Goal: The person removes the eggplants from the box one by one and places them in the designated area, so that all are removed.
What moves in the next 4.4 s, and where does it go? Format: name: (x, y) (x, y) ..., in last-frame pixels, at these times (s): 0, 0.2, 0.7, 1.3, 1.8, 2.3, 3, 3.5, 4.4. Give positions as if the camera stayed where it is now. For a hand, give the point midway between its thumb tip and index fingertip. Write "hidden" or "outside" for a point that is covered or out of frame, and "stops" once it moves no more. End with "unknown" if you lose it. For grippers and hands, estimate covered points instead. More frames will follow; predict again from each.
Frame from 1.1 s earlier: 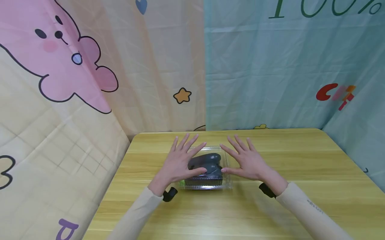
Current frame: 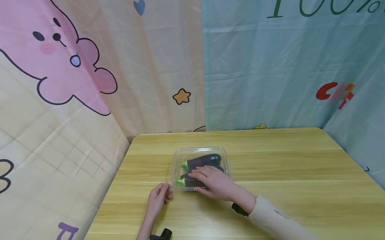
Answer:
left hand: (167, 186) (169, 187) (170, 188) (170, 189) (170, 188) (171, 188) (173, 192) stops
right hand: (190, 184) (187, 186) (186, 191) (186, 193) (187, 193) (188, 192) (187, 188) (187, 186) (182, 189)

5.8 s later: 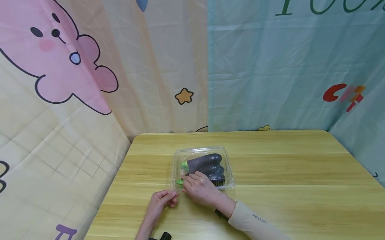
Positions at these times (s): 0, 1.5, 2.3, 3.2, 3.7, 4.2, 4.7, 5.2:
left hand: (175, 195) (174, 195) (174, 195) (174, 195) (174, 195) (174, 195) (181, 196) (206, 194)
right hand: (182, 189) (176, 192) (181, 187) (180, 189) (187, 192) (213, 191) (221, 193) (222, 191)

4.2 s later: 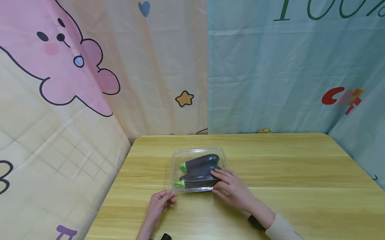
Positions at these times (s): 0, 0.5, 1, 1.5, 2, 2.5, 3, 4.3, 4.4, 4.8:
left hand: (174, 196) (181, 197) (206, 195) (215, 193) (216, 192) (215, 192) (214, 192) (193, 191) (189, 191) (180, 190)
right hand: (213, 192) (221, 194) (222, 192) (225, 191) (228, 191) (226, 187) (223, 181) (227, 183) (227, 183) (227, 178)

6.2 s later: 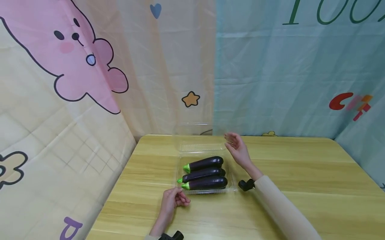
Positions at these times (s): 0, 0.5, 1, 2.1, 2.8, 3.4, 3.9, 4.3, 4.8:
left hand: (182, 194) (184, 197) (184, 201) (181, 197) stops
right hand: (226, 139) (224, 140) (225, 143) (227, 148) (227, 149) (226, 142) (208, 159) (209, 166) (210, 167)

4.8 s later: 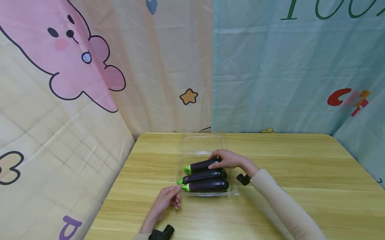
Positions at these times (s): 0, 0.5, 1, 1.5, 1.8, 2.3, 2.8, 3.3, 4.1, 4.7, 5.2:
purple eggplant with green stem: (205, 165) (205, 164) (207, 153) (224, 139) (234, 139) (240, 151) (240, 160) (242, 164) stops
right hand: (208, 164) (208, 165) (210, 156) (223, 142) (233, 140) (238, 151) (238, 157) (239, 159) (239, 162) (242, 161) (244, 161)

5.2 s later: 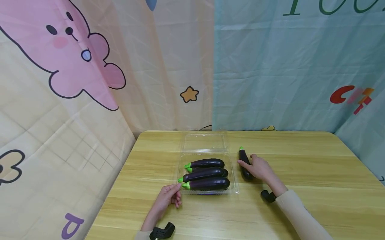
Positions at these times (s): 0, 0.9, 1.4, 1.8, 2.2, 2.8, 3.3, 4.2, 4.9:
purple eggplant with green stem: (203, 174) (203, 174) (203, 174) (202, 174) (201, 175) (201, 175) (201, 174) (203, 158) (224, 149)
right hand: (245, 159) (233, 154) (212, 161) (203, 170) (202, 173) (202, 172) (201, 173) (205, 161) (224, 149)

